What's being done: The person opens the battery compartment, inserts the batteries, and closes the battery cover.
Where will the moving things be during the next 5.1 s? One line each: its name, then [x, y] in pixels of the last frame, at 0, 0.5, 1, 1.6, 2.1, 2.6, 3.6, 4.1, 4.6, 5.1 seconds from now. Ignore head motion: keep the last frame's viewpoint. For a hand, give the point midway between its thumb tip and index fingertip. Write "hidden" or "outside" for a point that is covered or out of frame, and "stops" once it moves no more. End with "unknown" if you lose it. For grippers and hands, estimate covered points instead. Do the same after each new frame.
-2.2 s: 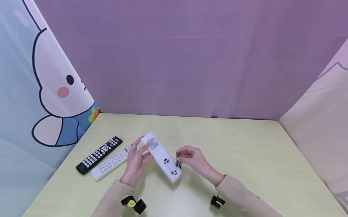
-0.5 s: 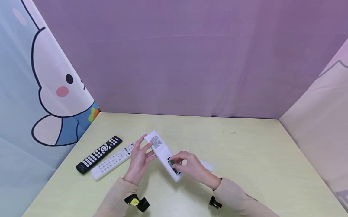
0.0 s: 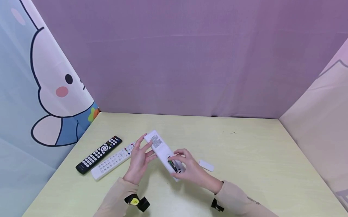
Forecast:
white remote control: [164, 156] [164, 155] [164, 156] [164, 156] [164, 156] [164, 156] [157, 156] [154, 156] stops
green and black battery: [173, 166] [172, 166] [173, 167] [173, 167] [172, 167] [172, 166] [164, 165] [161, 165] stops
left hand: [146, 139] [146, 138] [147, 139] [147, 140] [147, 139] [145, 139] [137, 141] [134, 141] stops
right hand: [169, 168] [171, 171] [171, 172] [171, 174] [170, 174] [170, 173] [177, 160] [179, 158] [179, 161] [177, 163]

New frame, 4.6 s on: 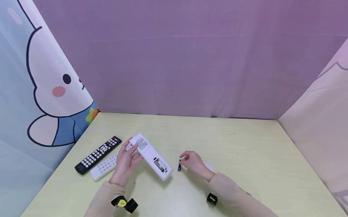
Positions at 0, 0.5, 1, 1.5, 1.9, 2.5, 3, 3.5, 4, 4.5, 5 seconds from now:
white remote control: [152, 157] [152, 157] [152, 157] [152, 157] [152, 157] [155, 156] [158, 155] [160, 155] stops
green and black battery: [159, 166] [159, 166] [159, 166] [159, 166] [160, 166] [162, 165] [165, 165] [168, 163] stops
blue and black battery: [179, 166] [179, 166] [182, 166] [182, 164] [182, 161] [182, 159] [179, 157] [176, 160] stops
left hand: [132, 142] [132, 143] [132, 143] [132, 143] [133, 142] [136, 142] [138, 141] [140, 140] stops
right hand: [179, 160] [178, 163] [178, 164] [179, 163] [178, 159] [179, 158] [177, 157] [175, 161] [174, 163] stops

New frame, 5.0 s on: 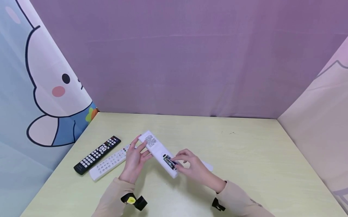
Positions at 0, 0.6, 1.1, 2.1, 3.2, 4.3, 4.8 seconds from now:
right hand: [172, 163] [175, 165] [174, 165] [173, 168] [180, 162] [197, 160] [199, 163]

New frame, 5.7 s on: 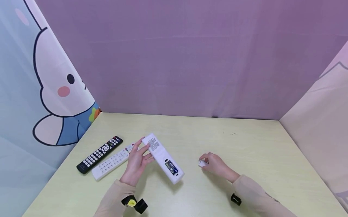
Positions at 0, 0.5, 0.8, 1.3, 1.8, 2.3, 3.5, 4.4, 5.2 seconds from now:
white remote control: [163, 159] [163, 158] [163, 158] [164, 158] [165, 158] [166, 158] [168, 158] stops
green and black battery: [170, 169] [171, 169] [171, 169] [172, 168] [173, 168] [174, 167] [177, 167] [177, 165] hidden
white battery cover: [203, 164] [202, 162] [201, 164] [198, 164] [195, 163] [191, 161] [184, 163] [182, 164] [181, 166]
left hand: [144, 142] [145, 142] [144, 142] [145, 142] [146, 142] [147, 142] [150, 142] [152, 142] [154, 142]
right hand: [200, 165] [198, 163] [197, 162] [193, 160] [190, 159] [188, 157] [181, 160] [178, 162] [177, 165]

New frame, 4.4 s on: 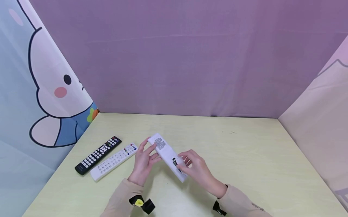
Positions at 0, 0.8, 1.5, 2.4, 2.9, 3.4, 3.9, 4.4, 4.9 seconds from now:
right hand: [177, 162] [176, 165] [175, 166] [175, 172] [174, 172] [175, 172] [175, 173] [177, 173] [178, 173]

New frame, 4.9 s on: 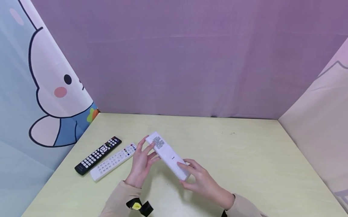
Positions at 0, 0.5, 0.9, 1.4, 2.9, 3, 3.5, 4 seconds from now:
white remote control: [168, 156] [169, 156] [169, 155] [169, 155] [156, 158] [155, 159] [150, 158] [149, 156]
left hand: [149, 141] [151, 140] [154, 139] [155, 139] [159, 143] [159, 144] [160, 149] [160, 148]
right hand: [179, 173] [178, 172] [177, 171] [177, 171] [202, 165] [204, 164] [211, 165] [213, 163]

